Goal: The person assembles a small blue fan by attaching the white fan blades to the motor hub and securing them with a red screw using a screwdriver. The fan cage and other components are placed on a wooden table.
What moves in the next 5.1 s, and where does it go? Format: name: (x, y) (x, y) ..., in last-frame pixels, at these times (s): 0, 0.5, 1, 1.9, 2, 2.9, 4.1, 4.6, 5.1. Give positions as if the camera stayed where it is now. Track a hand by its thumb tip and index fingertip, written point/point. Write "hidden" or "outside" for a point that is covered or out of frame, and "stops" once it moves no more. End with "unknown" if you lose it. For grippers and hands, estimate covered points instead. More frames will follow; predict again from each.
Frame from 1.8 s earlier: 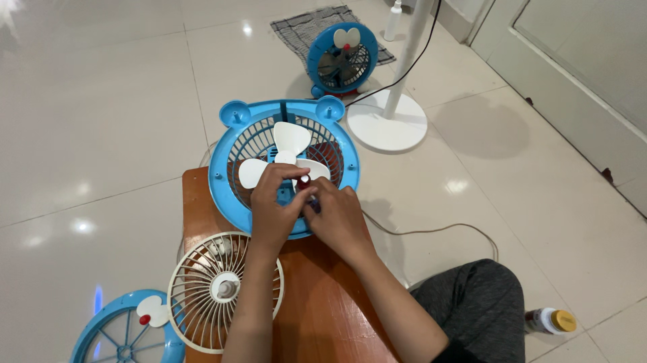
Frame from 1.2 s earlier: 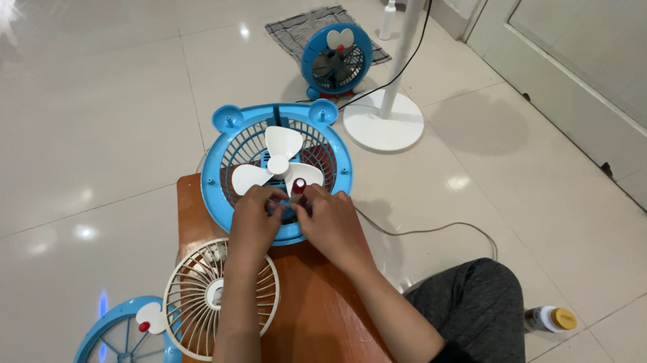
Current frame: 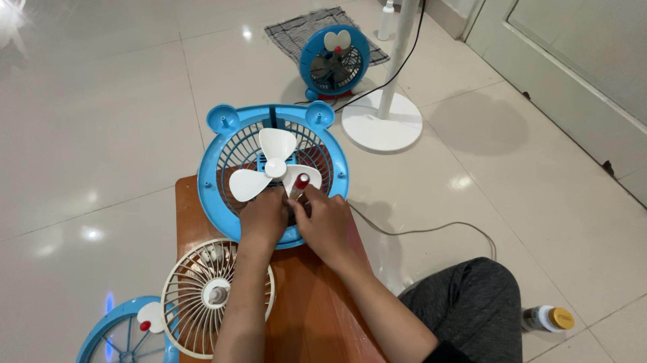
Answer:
red-capped screwdriver: (298, 188) (311, 194) (310, 198) (311, 202) (314, 201) (336, 190) (323, 202) (311, 206) (328, 195)
left hand: (283, 205)/(283, 201) (280, 194)/(274, 187) (250, 245)/(253, 235) (252, 260)/(253, 249) (261, 250)/(263, 239) (275, 243)/(277, 220) (256, 248)/(244, 223) (266, 235)/(263, 207) (225, 222)/(206, 209)
right hand: (291, 201)/(300, 199) (296, 199)/(296, 188) (294, 201)/(293, 191) (294, 204)/(293, 195) (296, 204)/(295, 193) (317, 192)/(318, 183) (302, 203)/(304, 191) (293, 208)/(294, 197) (312, 196)/(313, 186)

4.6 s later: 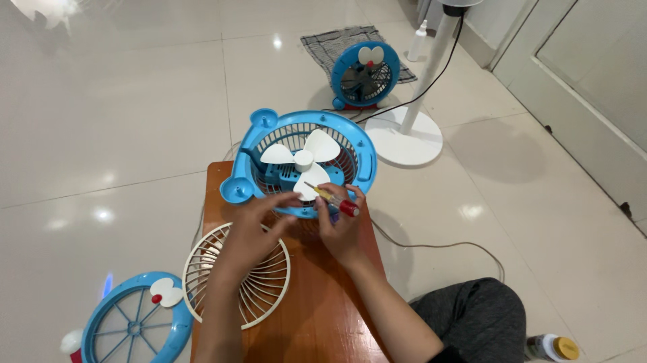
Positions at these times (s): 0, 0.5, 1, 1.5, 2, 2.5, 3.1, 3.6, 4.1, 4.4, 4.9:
red-capped screwdriver: (335, 200) (352, 191) (349, 195) (340, 190) (320, 176) (325, 175) (324, 180) (337, 185) (322, 189) (325, 187) (314, 194)
left hand: (293, 220)/(292, 195) (254, 206)/(236, 193) (309, 236)/(298, 224) (282, 227)/(282, 206) (292, 229)/(287, 212) (308, 234)/(292, 211) (311, 209)/(300, 194) (309, 205)/(299, 184) (286, 195)/(294, 182) stops
right hand: (318, 200)/(320, 190) (336, 191)/(338, 181) (330, 194)/(331, 183) (331, 192)/(328, 184) (311, 186)/(318, 175) (317, 186)/(325, 172) (320, 187)/(320, 174) (332, 190)/(331, 181) (313, 200)/(320, 190) (313, 195)/(321, 191) (307, 204)/(314, 185)

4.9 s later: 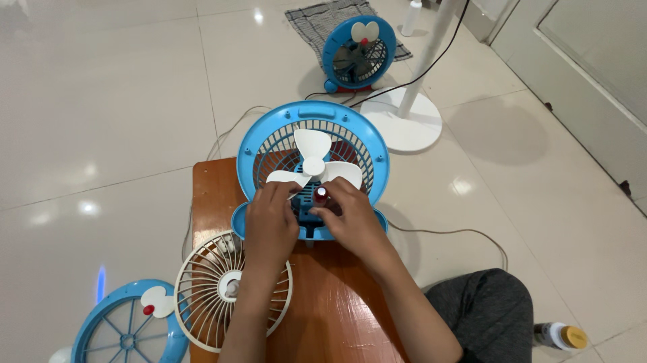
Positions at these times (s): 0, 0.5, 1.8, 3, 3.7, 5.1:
left hand: (287, 204)/(296, 188) (289, 203)/(297, 190) (322, 191)/(337, 174) (328, 194)/(328, 175) (322, 196)/(335, 178) (326, 194)/(330, 180)
right hand: (313, 211)/(319, 189) (312, 204)/(324, 192) (318, 204)/(324, 194) (327, 219)/(328, 197) stops

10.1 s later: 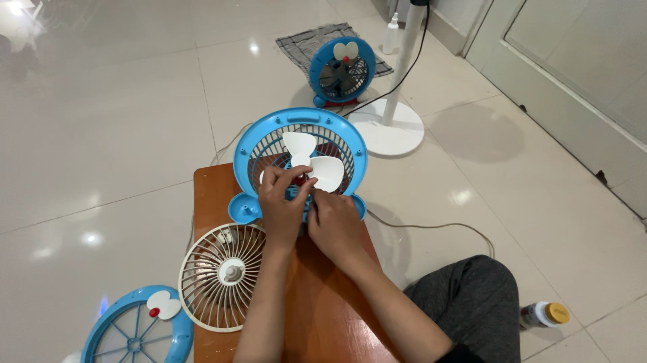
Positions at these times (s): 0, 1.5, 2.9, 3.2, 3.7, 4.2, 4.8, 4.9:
left hand: (315, 182)/(308, 169) (299, 177)/(303, 162) (308, 178)/(309, 160) (308, 179)/(311, 164) (311, 180)/(312, 164) (306, 178)/(315, 162) (314, 182)/(311, 159) (313, 181)/(313, 161)
right hand: (312, 207)/(312, 199) (315, 207)/(309, 189) (316, 210)/(309, 187) (312, 208)/(310, 196) (315, 209)/(312, 194) (314, 208)/(311, 185) (314, 210)/(311, 193) (314, 211)/(311, 193)

